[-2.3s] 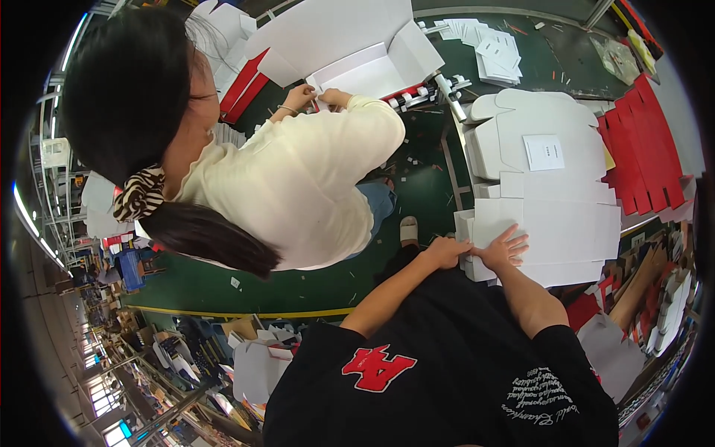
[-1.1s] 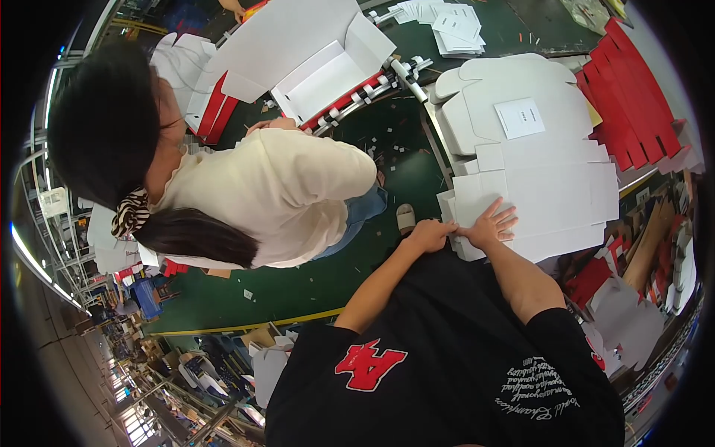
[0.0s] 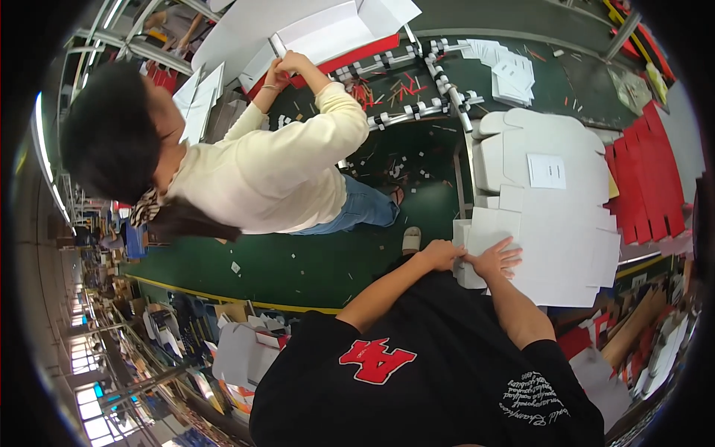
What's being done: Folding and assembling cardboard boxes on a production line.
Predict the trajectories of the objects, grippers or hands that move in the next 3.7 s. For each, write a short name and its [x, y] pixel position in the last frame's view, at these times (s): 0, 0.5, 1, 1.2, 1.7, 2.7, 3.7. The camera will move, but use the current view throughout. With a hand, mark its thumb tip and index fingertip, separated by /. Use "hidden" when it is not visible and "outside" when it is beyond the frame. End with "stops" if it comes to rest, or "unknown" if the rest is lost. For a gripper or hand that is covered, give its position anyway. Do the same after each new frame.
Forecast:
left hand: [456, 258]/[466, 254] [458, 254]/[468, 248] [456, 255]/[464, 251] [456, 255]/[463, 251] [455, 255]/[467, 251] [454, 259]/[463, 253] [479, 250]/[478, 215]

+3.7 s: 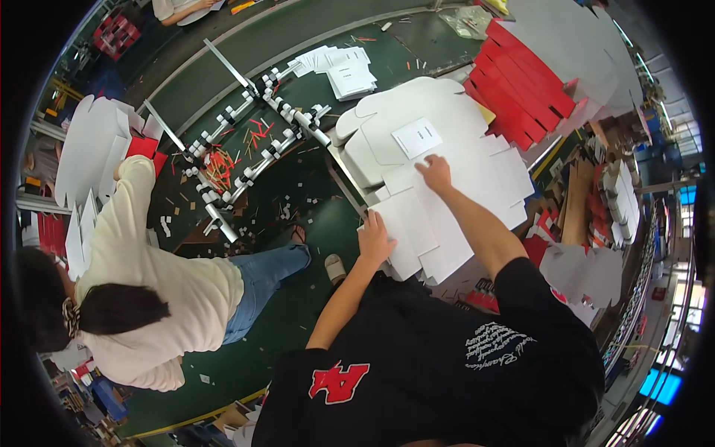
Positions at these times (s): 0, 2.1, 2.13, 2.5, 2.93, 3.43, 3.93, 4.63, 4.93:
white and red cardboard box blank: [436, 173] [438, 175] [437, 176] [445, 183] [453, 183] [422, 171] [294, 80] [189, 90] [195, 100]
left hand: [397, 240]/[378, 212] [398, 227]/[386, 216] [397, 229]/[385, 218] [379, 238]/[358, 229] [357, 231]/[348, 230] [324, 238]/[326, 205] [222, 182]/[233, 166] [143, 180]/[144, 179] [163, 183]/[165, 182]
right hand: [417, 165]/[430, 159] [503, 207]/[525, 203] [504, 208]/[527, 203] [517, 223]/[520, 224] [533, 228]/[532, 219] [555, 258]/[547, 244] [465, 131]/[457, 122] [329, 62]/[311, 71] [292, 114]/[301, 113]

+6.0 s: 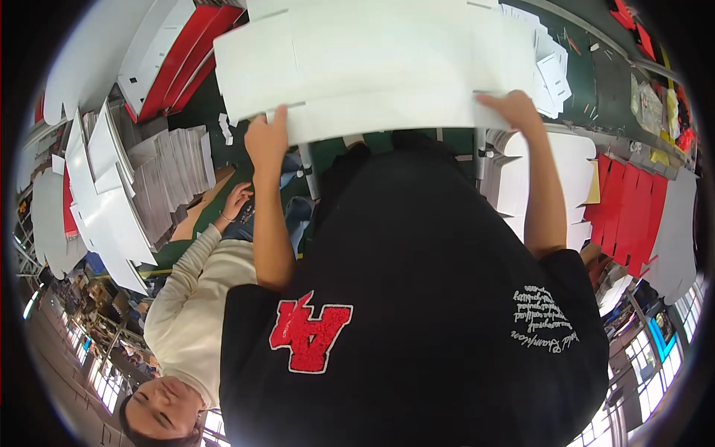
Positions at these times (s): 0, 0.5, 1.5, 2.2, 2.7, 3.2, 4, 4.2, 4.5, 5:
white and red cardboard box blank: [378, 28] [363, 25] [370, 38] [370, 40] [376, 40] [372, 39] [389, 38] [382, 38] stops
left hand: [284, 108]/[275, 126] [349, 87]/[325, 61] [349, 97]/[340, 53] [331, 86]/[310, 58] [293, 88]/[277, 88] [296, 95]/[277, 89] [368, 80]/[359, 48] [370, 82]/[355, 50] [371, 86]/[359, 53] [294, 100]/[256, 95]
right hand: [479, 97]/[503, 109] [389, 73]/[405, 36] [377, 83]/[382, 41] [412, 71]/[425, 44] [415, 122]/[405, 100] [404, 115]/[411, 111] [476, 64]/[476, 51] [467, 63]/[466, 51] [451, 73]/[461, 64] [465, 93]/[470, 99]

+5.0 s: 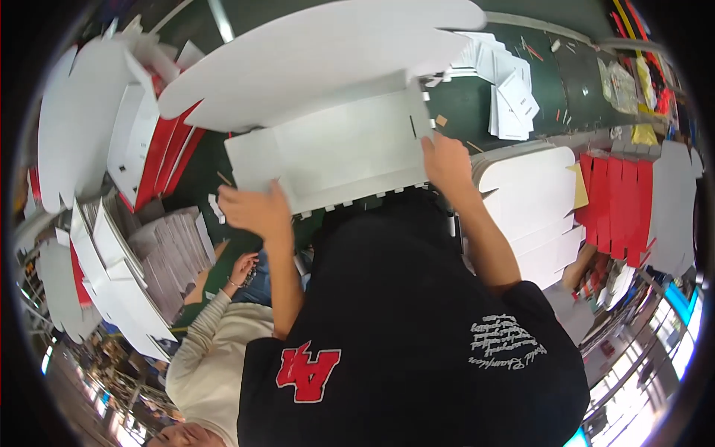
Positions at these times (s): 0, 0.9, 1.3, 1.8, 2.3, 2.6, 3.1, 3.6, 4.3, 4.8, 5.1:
white and red cardboard box blank: [333, 106] [341, 104] [336, 94] [340, 127] [334, 119] [336, 125] [324, 106] [338, 107] stops
left hand: [270, 181]/[235, 183] [252, 181]/[240, 177] [244, 191]/[233, 185] [241, 206]/[230, 202] [248, 184]/[234, 181] [255, 178]/[230, 154] [266, 183]/[234, 173] [345, 167]/[318, 151] [385, 200]/[358, 166] [381, 199]/[369, 182] [380, 190]/[366, 178]
right hand: [428, 142]/[435, 145] [441, 81]/[438, 74] [446, 49]/[446, 40] [466, 113]/[465, 105] [455, 107]/[459, 114] [446, 105]/[452, 106] [452, 101]/[454, 97] [463, 106]/[469, 94] [453, 117]/[451, 115] [452, 117]/[449, 111] [444, 129]/[444, 119]

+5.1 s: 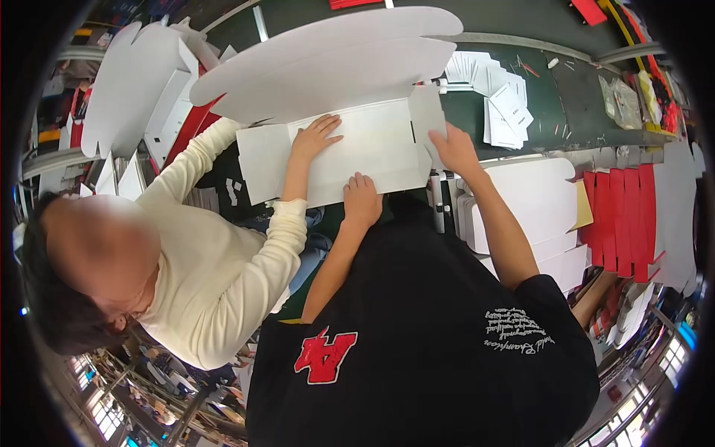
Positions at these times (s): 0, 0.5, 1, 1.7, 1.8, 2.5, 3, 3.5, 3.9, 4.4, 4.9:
left hand: [380, 192]/[368, 179] [379, 202]/[369, 189] [380, 199]/[369, 191] [389, 196]/[372, 194] [390, 196]/[373, 194] [390, 200]/[375, 196] [385, 204]/[378, 194] [389, 200]/[382, 190] [393, 203]/[377, 189] [385, 198]/[365, 186] [386, 204]/[367, 190]
right hand: [435, 131]/[437, 125] [440, 140]/[444, 126] [436, 140]/[442, 125] [356, 145]/[358, 116] [355, 144]/[358, 116] [360, 161]/[357, 125] [378, 159]/[376, 125] [381, 157]/[379, 120] [383, 161]/[381, 125] [379, 159]/[379, 123] [375, 156]/[375, 119]

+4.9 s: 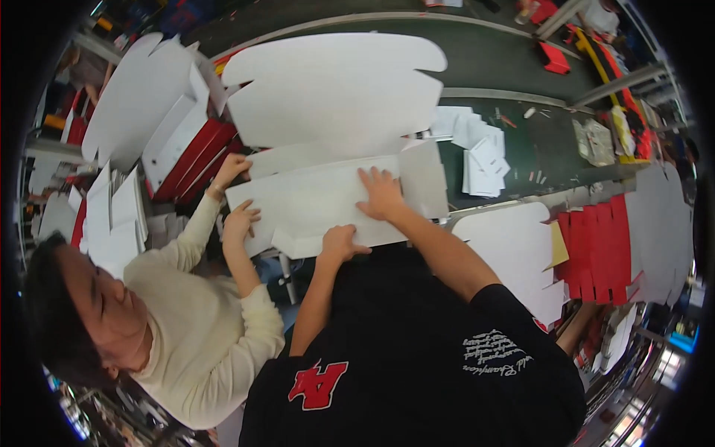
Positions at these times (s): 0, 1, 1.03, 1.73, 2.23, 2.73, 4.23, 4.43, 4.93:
left hand: [372, 249]/[354, 235] [373, 249]/[356, 235] [373, 249]/[356, 236] [362, 244]/[358, 238] [363, 245]/[358, 241] [364, 240]/[360, 236] [360, 248]/[339, 200] [357, 253]/[335, 204] [352, 255]/[336, 204]
right hand: [364, 203]/[366, 167] [368, 205]/[371, 173] [368, 205]/[371, 173] [368, 209]/[364, 173] [366, 203]/[372, 166] [370, 205]/[374, 167] [416, 168]/[414, 164] [412, 172]/[406, 167] [396, 166]/[406, 155]

